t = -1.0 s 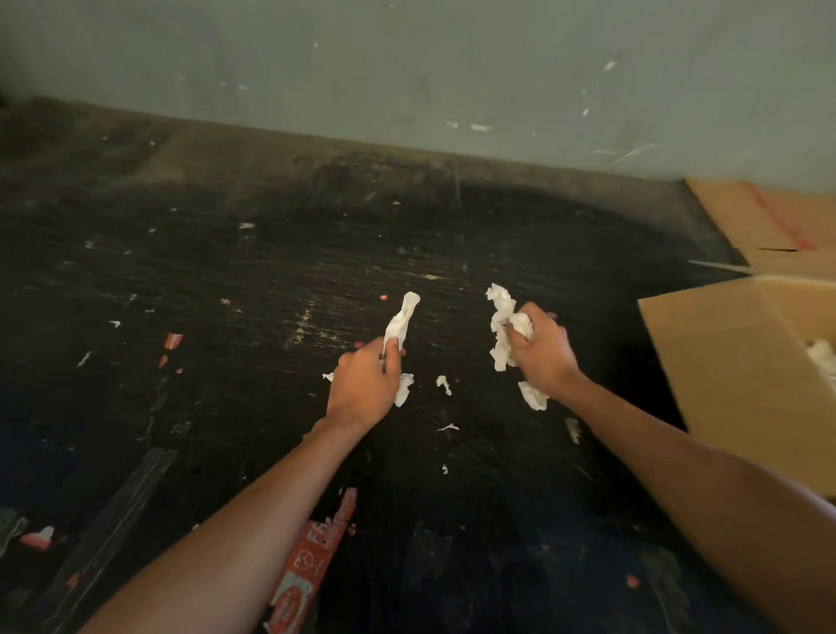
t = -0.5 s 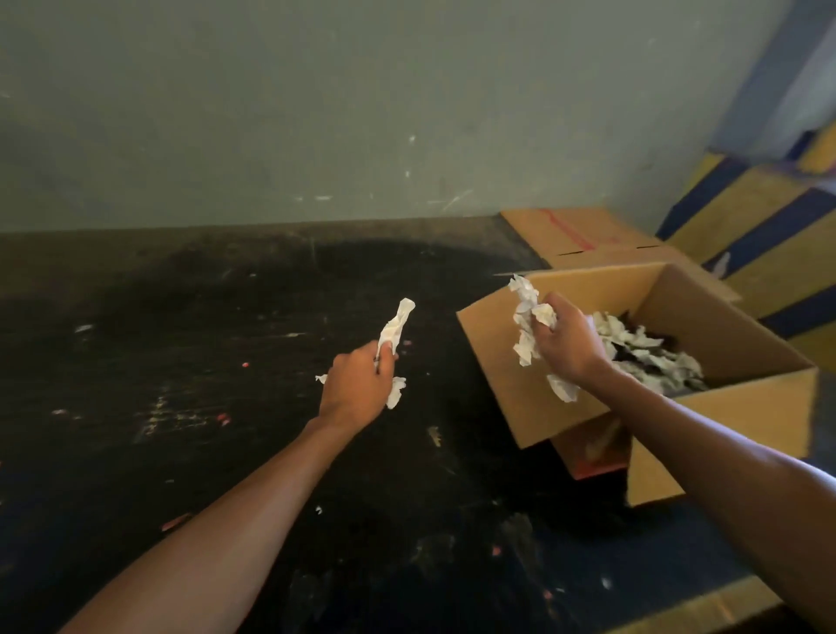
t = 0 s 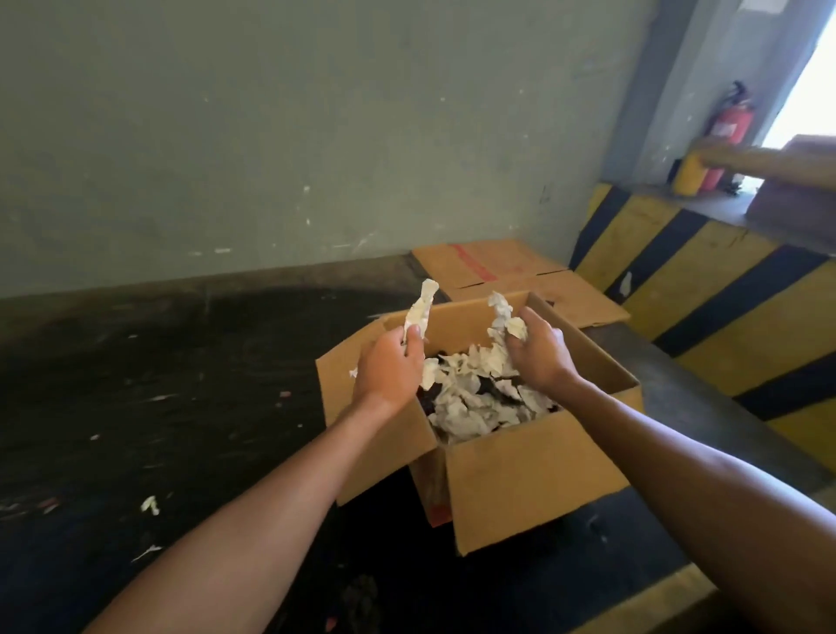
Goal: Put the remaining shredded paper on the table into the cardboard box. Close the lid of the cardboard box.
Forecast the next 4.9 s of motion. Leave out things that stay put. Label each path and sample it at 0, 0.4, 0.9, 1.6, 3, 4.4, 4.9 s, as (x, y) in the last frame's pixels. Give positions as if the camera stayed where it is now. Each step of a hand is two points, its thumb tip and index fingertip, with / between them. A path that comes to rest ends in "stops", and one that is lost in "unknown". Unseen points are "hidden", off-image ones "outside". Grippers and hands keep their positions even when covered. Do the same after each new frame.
bunch of shredded white paper: (418, 332) (458, 318) hidden hidden hidden hidden hidden
bunch of shredded white paper: (506, 329) (531, 319) hidden hidden hidden hidden hidden
brown cardboard box: (483, 418) (483, 418) (483, 418) (483, 418) (526, 408) (537, 385) (498, 388)
left hand: (414, 324)/(427, 348) (453, 316)/(464, 337) (497, 349)/(476, 352) (510, 394)/(492, 380) (383, 402)/(344, 426) (417, 308)/(432, 324) (452, 345)/(408, 338)
right hand: (507, 331)/(508, 330) (530, 320)/(531, 320) (516, 340)/(523, 331) (530, 398)/(504, 370) (655, 323)/(639, 325) (616, 324)/(602, 303) (519, 275)/(523, 278)

